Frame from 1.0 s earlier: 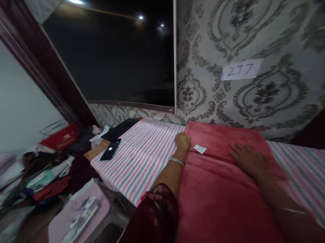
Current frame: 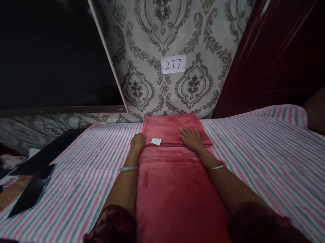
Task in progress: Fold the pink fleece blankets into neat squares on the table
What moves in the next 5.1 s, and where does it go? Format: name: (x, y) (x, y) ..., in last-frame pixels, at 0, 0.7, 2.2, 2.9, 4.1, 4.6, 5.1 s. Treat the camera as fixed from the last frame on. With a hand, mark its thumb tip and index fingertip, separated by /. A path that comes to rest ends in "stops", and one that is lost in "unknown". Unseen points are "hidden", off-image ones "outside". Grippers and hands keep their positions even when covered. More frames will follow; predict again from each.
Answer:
pink fleece blanket: (175, 174) (172, 163) (174, 159) (174, 153) (175, 157) stops
left hand: (145, 136)/(143, 137) (144, 135)/(140, 132) (160, 122)/(155, 119) (173, 125)/(175, 119) (160, 122)/(156, 119) (169, 127)/(168, 121) (160, 123)/(156, 119)
right hand: (182, 136)/(180, 129) (189, 132)/(189, 127) (182, 120)/(183, 117) (177, 122)/(175, 117) (183, 120)/(184, 114) (176, 124)/(176, 119) (182, 122)/(184, 117)

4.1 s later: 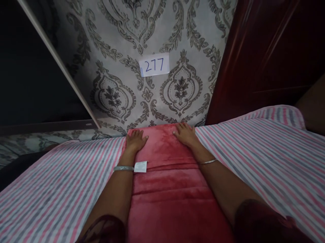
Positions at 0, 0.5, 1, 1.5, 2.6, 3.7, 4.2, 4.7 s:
pink fleece blanket: (168, 181) (166, 179) (166, 181) (165, 194) (172, 230) outside (169, 238) (169, 231)
left hand: (146, 136)/(142, 131) (157, 142)/(156, 134) (146, 138)/(142, 132) (146, 143)/(144, 138) (126, 175)/(126, 159) (170, 234)/(170, 199) (159, 231)/(158, 196) (121, 216)/(119, 188)
right hand: (173, 131)/(174, 124) (166, 137)/(165, 131) (173, 133)/(175, 127) (168, 139)/(166, 133) (200, 162)/(198, 149) (180, 221)/(169, 193) (183, 215)/(178, 186) (216, 198)/(212, 174)

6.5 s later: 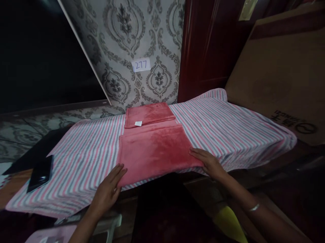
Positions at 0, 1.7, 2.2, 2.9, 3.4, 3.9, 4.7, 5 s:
left hand: (118, 184)/(126, 169) (126, 142)/(126, 140) (128, 140)/(127, 140) (128, 148)/(125, 146) (127, 156)/(118, 149) (139, 139)/(136, 131) (137, 134)/(137, 134) (137, 129)/(138, 129)
right hand: (197, 163)/(188, 152) (182, 131)/(180, 133) (180, 129)/(178, 132) (182, 137)/(183, 131) (184, 148)/(182, 137) (164, 132)/(163, 123) (164, 135)/(165, 127) (164, 135)/(165, 127)

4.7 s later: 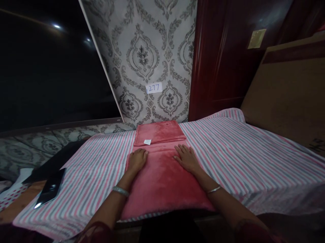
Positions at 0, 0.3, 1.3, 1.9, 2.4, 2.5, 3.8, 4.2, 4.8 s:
pink fleece blanket: (162, 169) (163, 168) (163, 169) (162, 168) (162, 168) (162, 168) (161, 164) (161, 161) (161, 158)
left hand: (146, 153)/(146, 153) (147, 147)/(148, 147) (149, 144)/(151, 139) (147, 145)/(149, 139) (146, 141)/(146, 139) (147, 141)/(147, 140) (147, 145)/(153, 140) (146, 138)/(149, 134) (144, 134)/(141, 131)
right hand: (174, 156)/(175, 147) (175, 156)/(175, 147) (170, 140)/(169, 134) (166, 140)/(167, 136) (171, 137)/(172, 136) (171, 138)/(171, 136) (171, 138)/(171, 136) (170, 137)/(171, 134) (172, 131)/(174, 129)

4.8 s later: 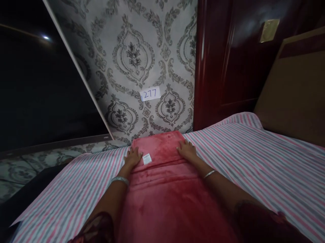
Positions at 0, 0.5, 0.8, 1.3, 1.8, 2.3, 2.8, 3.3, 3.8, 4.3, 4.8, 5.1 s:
pink fleece blanket: (166, 186) (164, 182) (167, 183) (168, 191) outside outside outside (173, 229) (174, 233) (176, 238) outside outside
left hand: (141, 152)/(137, 148) (137, 146)/(133, 148) (138, 145)/(134, 149) (132, 138)/(128, 139) outside outside (118, 219)/(117, 204) (127, 180)/(125, 170) (123, 201)/(119, 185) (129, 234)/(119, 199) outside outside
right hand: (177, 146)/(179, 143) (177, 138)/(181, 135) (178, 137)/(179, 137) (181, 134)/(181, 126) (249, 234)/(232, 211) outside/(244, 224) (211, 185)/(207, 168) (202, 168)/(198, 156) (215, 181)/(212, 165) (232, 224)/(224, 183) outside/(257, 242) outside

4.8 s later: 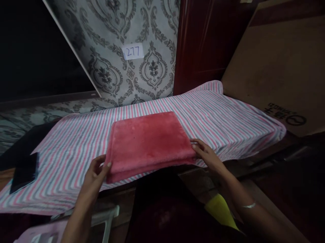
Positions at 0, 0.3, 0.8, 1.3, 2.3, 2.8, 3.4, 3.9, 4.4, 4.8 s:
left hand: (113, 161)/(108, 155) (115, 170)/(110, 165) (111, 170)/(110, 170) (113, 150)/(111, 153) (116, 135)/(112, 138) (120, 122)/(117, 124) (118, 126)/(117, 126) (114, 157)/(110, 150) (109, 163)/(102, 155) (125, 177)/(119, 162)
right hand: (192, 145)/(189, 141) (191, 154)/(188, 154) (191, 153)/(193, 158) (184, 128)/(182, 137) (177, 122)/(176, 128) (172, 115)/(171, 118) (176, 119)/(175, 124) (184, 144)/(183, 143) (191, 149)/(192, 140) (188, 161)/(189, 146)

